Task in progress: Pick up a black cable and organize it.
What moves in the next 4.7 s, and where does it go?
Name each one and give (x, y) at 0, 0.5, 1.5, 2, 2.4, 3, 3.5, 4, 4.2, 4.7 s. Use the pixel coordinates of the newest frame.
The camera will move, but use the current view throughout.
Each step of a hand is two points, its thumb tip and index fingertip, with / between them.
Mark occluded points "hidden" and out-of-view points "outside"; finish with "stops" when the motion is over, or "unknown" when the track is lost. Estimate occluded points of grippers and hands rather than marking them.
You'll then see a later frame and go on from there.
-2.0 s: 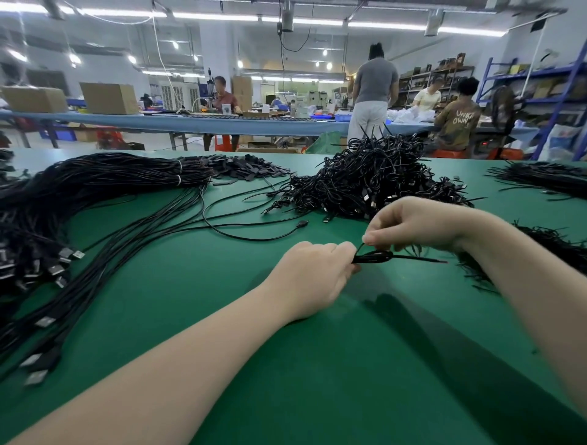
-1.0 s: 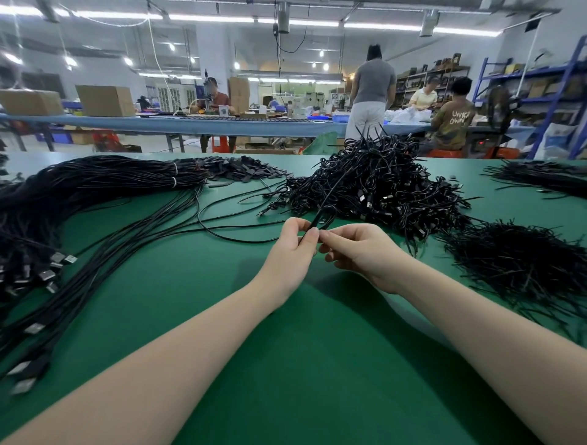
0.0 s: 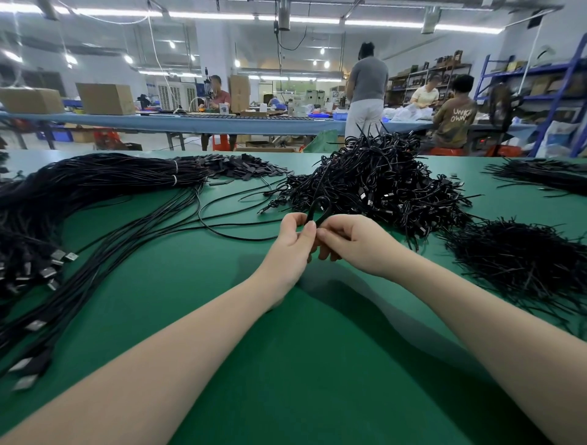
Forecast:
black USB cable: (314, 217) (316, 239) (313, 240) (324, 228) (310, 238) (319, 221) (314, 242) (319, 245) (316, 244) (322, 237)
black twist tie: (316, 229) (322, 227) (318, 227) (328, 223) (315, 233) (322, 228) (321, 231) (322, 231) (320, 234) (326, 232)
left hand: (310, 221)/(311, 218) (313, 216)/(324, 250) (297, 226)/(325, 211) (324, 236)/(321, 215) (311, 224)/(303, 207) (321, 228)/(321, 225) (304, 240)/(325, 223) (318, 222)/(303, 211) (313, 226)/(315, 218) (322, 237)/(323, 220)
right hand: (317, 230)/(316, 246) (326, 225)/(330, 234) (322, 227)/(321, 234) (333, 228)/(330, 231) (337, 240)/(335, 244) (332, 228)/(331, 230) (334, 232)/(333, 238) (346, 222)/(343, 234) (336, 233)/(331, 238) (341, 247)/(331, 243)

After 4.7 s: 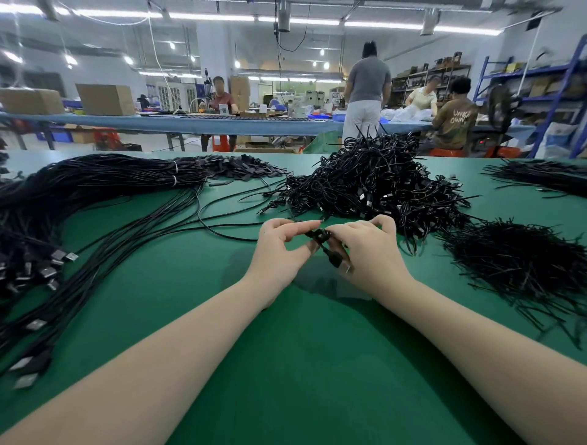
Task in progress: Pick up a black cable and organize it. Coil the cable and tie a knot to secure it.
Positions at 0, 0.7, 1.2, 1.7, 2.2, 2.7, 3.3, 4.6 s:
black USB cable: (321, 238) (322, 219) (366, 102) hidden hidden hidden hidden hidden
black USB cable: hidden hidden hidden hidden (83, 280) (82, 179) (302, 212) (267, 229)
left hand: (321, 237)/(322, 221) (312, 225)/(320, 217) (298, 230)/(312, 224) (174, 218)/(188, 207) (90, 285)/(71, 281) (81, 116)/(71, 128) (337, 189)/(333, 200) (279, 144)/(270, 169)
right hand: (340, 247)/(331, 243) (308, 247)/(309, 241) (370, 107)/(386, 118) (329, 246)/(335, 243) (330, 246)/(334, 244) (331, 247)/(333, 241) (333, 201)/(330, 183) (302, 240)/(302, 255)

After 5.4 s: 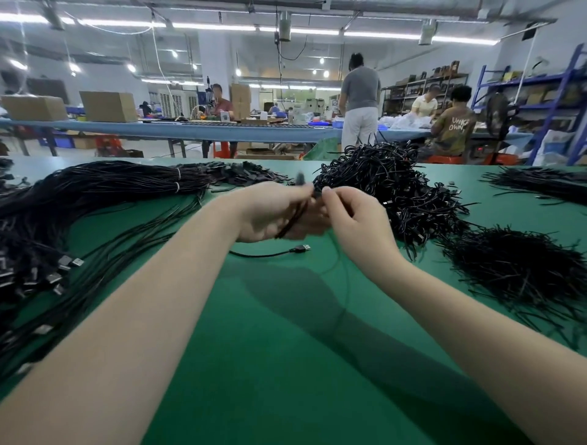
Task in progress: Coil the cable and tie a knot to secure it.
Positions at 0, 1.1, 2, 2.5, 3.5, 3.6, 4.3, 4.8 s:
black USB cable: (293, 219) (306, 207) (322, 226) (329, 241) (311, 234) (312, 234) (296, 227) (306, 229)
black twist tie: hidden hidden hidden hidden hidden hidden (461, 248) (349, 213)
left hand: (317, 187)/(328, 218) (308, 164)/(312, 173) (328, 205)/(343, 219) (321, 244)/(322, 236) (303, 237)/(295, 256) (305, 238)/(296, 257) (292, 231)/(296, 248) (306, 236)/(298, 253)
right hand: (323, 190)/(317, 209) (322, 214)/(308, 224) (321, 234)/(325, 245) (324, 248)/(337, 260) (467, 250)/(493, 254) (475, 250)/(495, 253) (459, 252)/(474, 248) (350, 214)/(350, 212)

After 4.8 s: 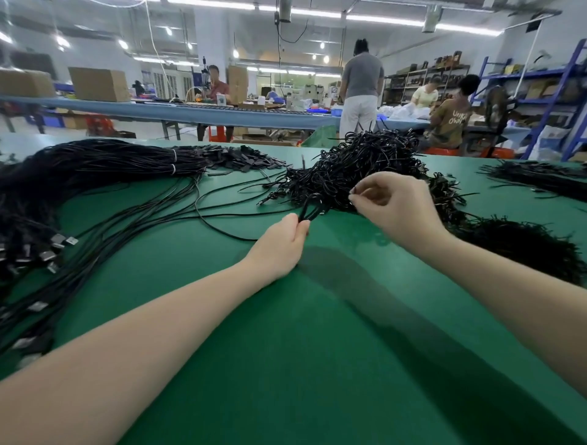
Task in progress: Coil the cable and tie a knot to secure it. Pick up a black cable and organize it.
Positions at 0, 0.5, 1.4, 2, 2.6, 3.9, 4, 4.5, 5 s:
black USB cable: (306, 213) (310, 221) (357, 251) (315, 211) (318, 213) (316, 231) (318, 233) (316, 218) (319, 228)
black twist tie: (351, 197) (316, 230) (353, 240) (319, 229) (318, 229) (322, 228) (324, 227) (326, 218) (325, 221)
left hand: (306, 219)/(298, 237) (309, 228)/(297, 240) (332, 252)/(324, 255) (312, 215)/(309, 216) (310, 213)/(315, 220) (304, 238)/(327, 214) (299, 239)/(327, 212) (321, 215)/(315, 211) (311, 235)/(326, 215)
right hand: (352, 198)/(353, 196) (318, 219)/(316, 220) (352, 238)/(359, 241) (319, 222)/(320, 224) (318, 226)/(320, 233) (325, 228)/(326, 236) (327, 225)/(325, 232) (331, 221)/(323, 220) (334, 226)/(325, 221)

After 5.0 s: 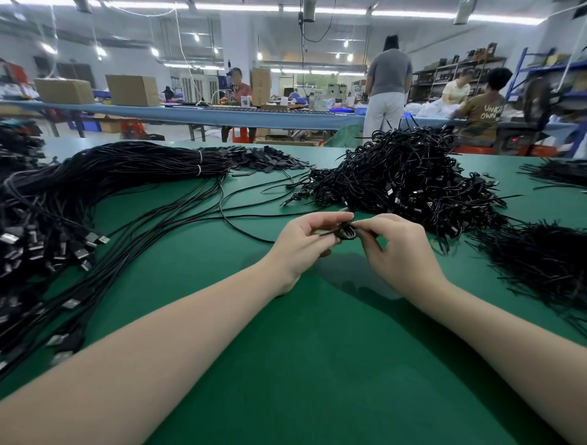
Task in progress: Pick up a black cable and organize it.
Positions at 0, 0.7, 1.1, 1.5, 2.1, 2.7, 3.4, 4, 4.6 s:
black USB cable: (346, 231) (339, 235) (351, 232) (350, 219) (348, 237) (340, 236) (344, 237) (409, 120) hidden
left hand: (337, 238)/(354, 218) (340, 221)/(340, 214) (348, 243)/(359, 219) (349, 226)/(350, 222) (340, 246)/(355, 218) (339, 222)/(349, 216) (343, 222)/(346, 240) (336, 218)/(348, 244) (118, 229)/(114, 221)
right hand: (362, 229)/(352, 224) (361, 223)/(353, 224) (365, 223)/(360, 225) (362, 223)/(359, 227) (362, 225)/(357, 225) (364, 218)/(357, 222) (370, 219)/(363, 224) (435, 109)/(423, 92) (338, 241)/(343, 243)

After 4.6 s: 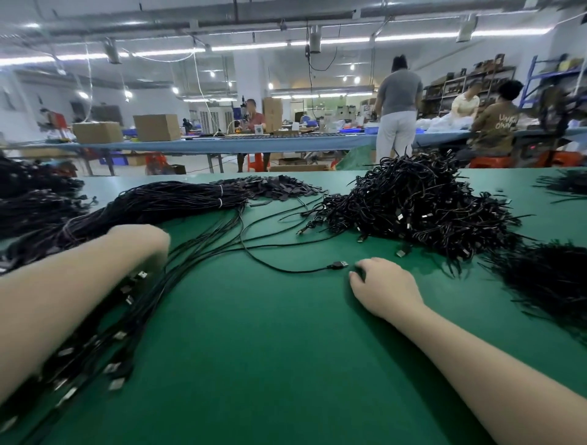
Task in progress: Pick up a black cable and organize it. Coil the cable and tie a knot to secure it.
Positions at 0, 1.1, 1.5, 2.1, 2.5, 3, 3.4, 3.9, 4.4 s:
black USB cable: hidden (182, 181) (370, 246) (313, 190) (315, 242) (292, 221) (321, 211) (327, 225) (327, 209)
left hand: (155, 265)/(151, 258) (207, 125)/(204, 137) (396, 218)/(392, 230) (260, 165)/(266, 167) (281, 157)/(272, 174) (285, 148)/(313, 153) (335, 183)/(350, 205) (350, 205)/(356, 237) (327, 165)/(339, 172)
right hand: (352, 268)/(357, 269) (354, 269)/(355, 265) (386, 226)/(384, 208) (380, 240)/(374, 243) (353, 263)/(350, 267) (310, 266)/(298, 276) (351, 206)/(342, 218) (365, 201)/(376, 226) (346, 225)/(331, 234)

